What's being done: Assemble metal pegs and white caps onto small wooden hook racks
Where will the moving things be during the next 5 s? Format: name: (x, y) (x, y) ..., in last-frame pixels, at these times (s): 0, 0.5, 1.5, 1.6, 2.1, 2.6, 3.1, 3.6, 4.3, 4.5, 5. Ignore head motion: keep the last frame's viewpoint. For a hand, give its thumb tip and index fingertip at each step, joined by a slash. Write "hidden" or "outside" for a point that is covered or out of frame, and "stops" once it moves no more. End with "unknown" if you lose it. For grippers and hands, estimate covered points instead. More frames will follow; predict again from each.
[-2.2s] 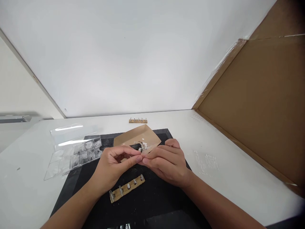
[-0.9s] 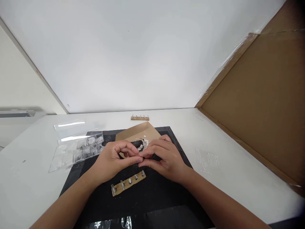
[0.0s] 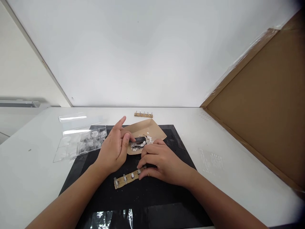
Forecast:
left hand: (129, 135)/(125, 117) (129, 137)/(126, 118) (132, 139)/(133, 131) (133, 139)/(134, 134) (133, 140)/(135, 133) (133, 141)/(134, 134) (133, 141)/(133, 133) (131, 145)/(131, 127) (132, 145)/(130, 128) (131, 144)/(127, 128) (128, 140)/(121, 130)
right hand: (138, 179)/(141, 168) (137, 181)/(140, 170) (137, 179)/(140, 171) (137, 179)/(140, 171) (137, 178)/(140, 171) (140, 184)/(138, 168) (148, 158)/(139, 160) (159, 155)/(138, 143) (157, 162)/(140, 161) (161, 186)/(150, 185) (143, 174)/(141, 172)

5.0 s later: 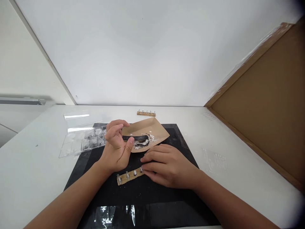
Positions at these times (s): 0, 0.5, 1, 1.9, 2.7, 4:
small white cap: (141, 169) (141, 170) (141, 170) hidden (153, 144) (141, 171)
left hand: (131, 138)/(125, 127) (131, 137)/(124, 126) (130, 135)/(125, 126) (128, 134)/(122, 124) (149, 149)/(157, 142) unknown
right hand: (146, 171)/(144, 170) (144, 178)/(145, 174) (143, 170)/(149, 176) (143, 176)/(146, 174) (150, 141)/(159, 144) (142, 173)/(133, 162)

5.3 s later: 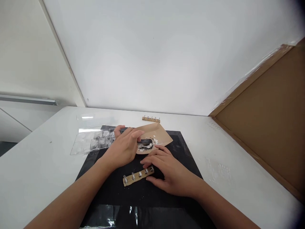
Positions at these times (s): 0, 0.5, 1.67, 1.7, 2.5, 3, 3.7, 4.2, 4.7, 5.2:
metal peg with white cap: (140, 174) (140, 174) (141, 176) (141, 176) (152, 151) (153, 153) (157, 151) (155, 150) (156, 149) (156, 152)
left hand: (133, 140)/(144, 134) (129, 141)/(142, 139) (133, 142)/(144, 143) (133, 142)/(144, 143) (142, 148)/(149, 148) (151, 153)/(157, 152) (150, 149)/(154, 150) (152, 149)/(154, 146) (151, 149)/(157, 149) (152, 150)/(157, 151)
right hand: (149, 176)/(143, 167) (141, 179)/(138, 165) (144, 173)/(135, 170) (144, 173)/(135, 169) (154, 154)/(156, 136) (156, 155)/(157, 138) (157, 153)/(152, 152) (158, 152)/(155, 152) (158, 152)/(156, 151) (156, 156)/(158, 159)

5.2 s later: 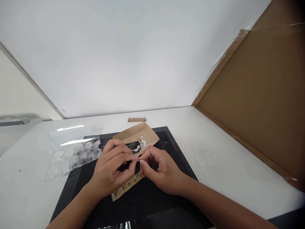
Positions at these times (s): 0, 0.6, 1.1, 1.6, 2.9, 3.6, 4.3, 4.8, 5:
left hand: (135, 157)/(139, 159) (135, 159)/(138, 159) (136, 158)/(140, 159) (136, 160)/(140, 159) (136, 166)/(141, 158) (137, 165)/(140, 160) (135, 159)/(138, 158) (134, 161)/(138, 159) (136, 162)/(138, 160)

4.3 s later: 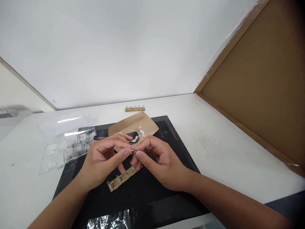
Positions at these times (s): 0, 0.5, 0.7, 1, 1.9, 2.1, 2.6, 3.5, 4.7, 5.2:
metal peg with white cap: (133, 151) (133, 151) (134, 152) (136, 158) (139, 157) (138, 154) (137, 154) (133, 150) (135, 153) (135, 155)
left hand: (130, 151)/(134, 150) (130, 153)/(134, 151) (131, 154)/(134, 152) (133, 159)/(136, 157) (132, 156)/(144, 156) (131, 154)/(144, 150) (132, 154)/(139, 152) (128, 153)/(132, 152) (129, 157)/(130, 148) (131, 159)/(135, 155)
right hand: (136, 154)/(136, 153) (135, 152)/(136, 153) (135, 153)/(137, 153) (138, 155)/(135, 160) (139, 158)/(142, 160) (141, 156)/(142, 157) (140, 156)/(140, 158) (135, 150)/(135, 151) (137, 153)/(138, 153) (141, 158)/(139, 158)

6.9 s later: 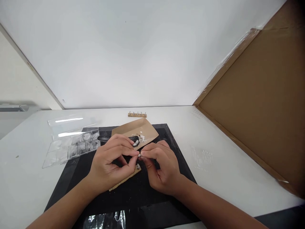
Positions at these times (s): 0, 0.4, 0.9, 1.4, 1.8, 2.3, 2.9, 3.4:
metal peg with white cap: (140, 155) (140, 154) (140, 153) (138, 154) (138, 152) (140, 150) (141, 153) (139, 148)
left hand: (135, 154)/(140, 155) (136, 154)/(141, 155) (135, 153)/(140, 154) (136, 153)/(138, 155) (136, 152)/(138, 155) (135, 153)/(139, 153) (138, 155)/(142, 156) (134, 151)/(140, 148)
right hand: (145, 156)/(143, 158) (146, 155)/(145, 158) (145, 156)/(145, 157) (142, 157)/(143, 157) (140, 156)/(142, 157) (141, 152)/(144, 154) (142, 156)/(145, 156) (140, 149)/(140, 152)

